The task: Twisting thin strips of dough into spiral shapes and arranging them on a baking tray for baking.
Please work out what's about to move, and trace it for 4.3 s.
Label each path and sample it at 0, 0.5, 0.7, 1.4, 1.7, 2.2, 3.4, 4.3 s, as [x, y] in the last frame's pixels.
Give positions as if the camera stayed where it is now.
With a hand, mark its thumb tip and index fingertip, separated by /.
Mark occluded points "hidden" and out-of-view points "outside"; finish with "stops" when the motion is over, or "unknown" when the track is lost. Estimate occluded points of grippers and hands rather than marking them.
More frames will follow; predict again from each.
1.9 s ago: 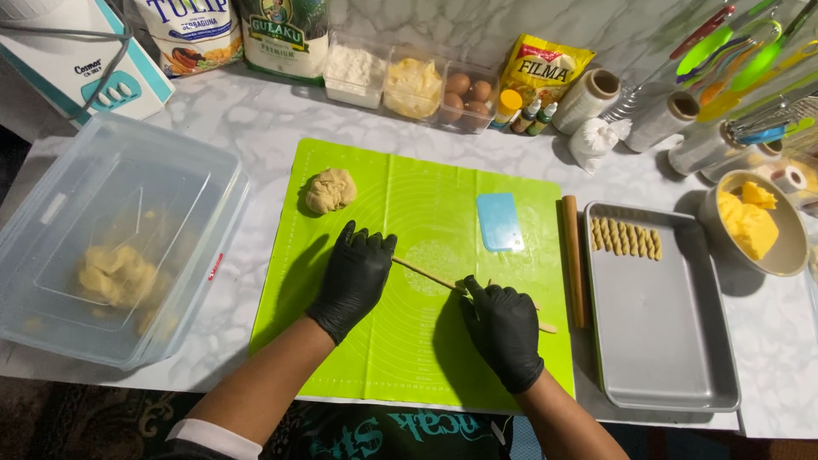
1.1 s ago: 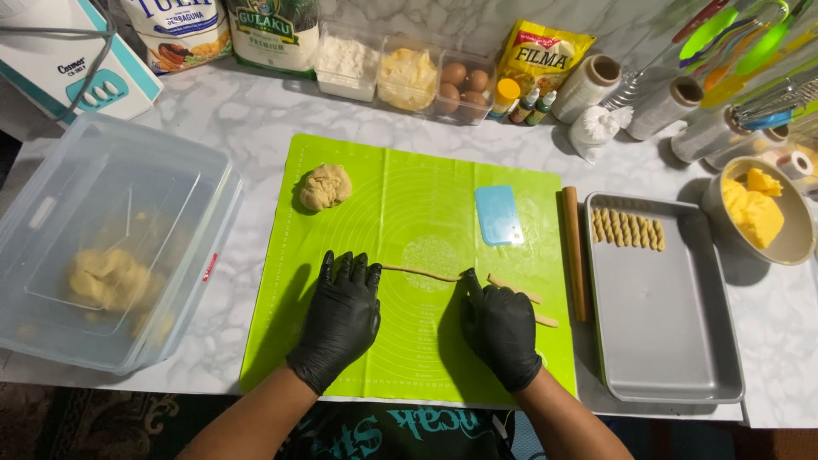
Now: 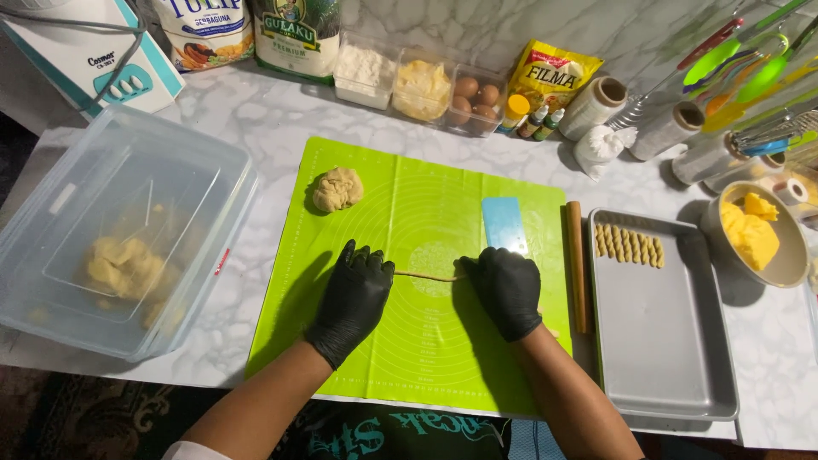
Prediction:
left hand: [384, 277]/[385, 267] [381, 281]/[382, 278] [386, 280]/[381, 280] [388, 284]/[382, 285] [382, 283]/[379, 284] [378, 287]/[377, 280] [401, 281]/[396, 289] [428, 280]/[437, 265]
right hand: [458, 266]/[486, 272] [472, 282]/[469, 278] [465, 292]/[457, 283] [459, 272]/[452, 265] [458, 265]/[464, 259] [456, 265]/[474, 278] [457, 268]/[460, 262] [428, 280]/[437, 280]

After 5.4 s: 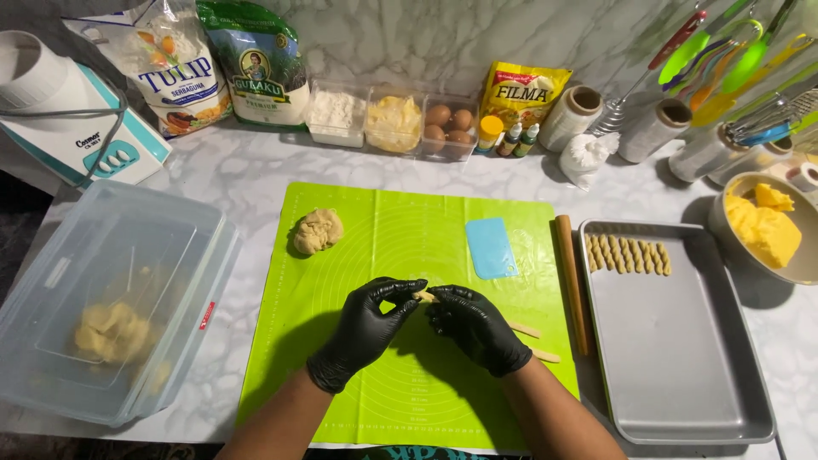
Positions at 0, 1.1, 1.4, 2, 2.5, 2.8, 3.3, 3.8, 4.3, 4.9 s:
left hand: [424, 297]/[429, 284] [407, 294]/[411, 291] [408, 293]/[405, 293] [407, 292]/[404, 289] [404, 292]/[397, 296] [403, 294]/[396, 299] [396, 298]/[392, 295] [400, 297]/[396, 296] [399, 295]/[399, 286] [400, 295]/[400, 293]
right hand: [439, 293]/[432, 296] [431, 307]/[433, 288] [432, 302]/[428, 289] [424, 307]/[422, 298] [432, 305]/[435, 302] [435, 304]/[436, 300] [447, 311]/[445, 295] stops

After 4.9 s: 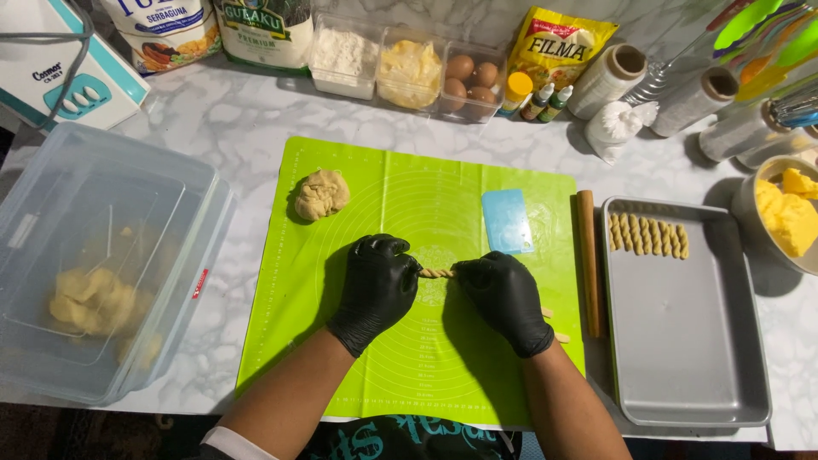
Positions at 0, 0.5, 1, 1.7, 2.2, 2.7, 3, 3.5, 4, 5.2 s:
blue plastic dough scraper: [507, 222] [507, 222] [507, 222] [507, 222] [505, 218] [500, 217] [497, 219] [493, 216] [490, 220] [453, 296]
left hand: [410, 270]/[410, 267] [414, 271]/[413, 248] [401, 265]/[407, 250] [397, 272]/[413, 254] [387, 276]/[403, 253] [392, 279]/[406, 256] [389, 278]/[402, 256] [389, 281]/[403, 260] [387, 281]/[404, 260] [419, 278]/[419, 282]
right hand: [461, 283]/[459, 271] [460, 283]/[459, 271] [460, 283]/[459, 271] [508, 243]/[525, 222] [484, 242]/[514, 228] [468, 241]/[515, 215] [474, 245]/[521, 218] [484, 241]/[493, 181] [503, 257]/[470, 192] [464, 308]/[488, 267]

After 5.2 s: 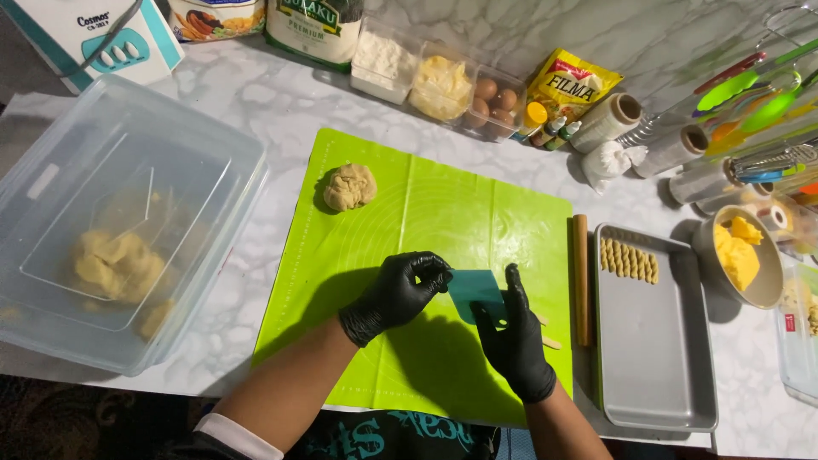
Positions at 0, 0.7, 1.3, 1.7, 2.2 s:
blue plastic dough scraper: [477, 295] [448, 292] [446, 284] [443, 278] [470, 274]
left hand: [450, 275]/[449, 279] [418, 274]/[430, 250] [423, 271]/[429, 251] [419, 267]/[430, 251] [414, 254]/[425, 231]
right hand: [478, 309]/[510, 271] [450, 318]/[468, 276] [453, 310]/[463, 266] [454, 306]/[461, 258] [468, 291]/[505, 245]

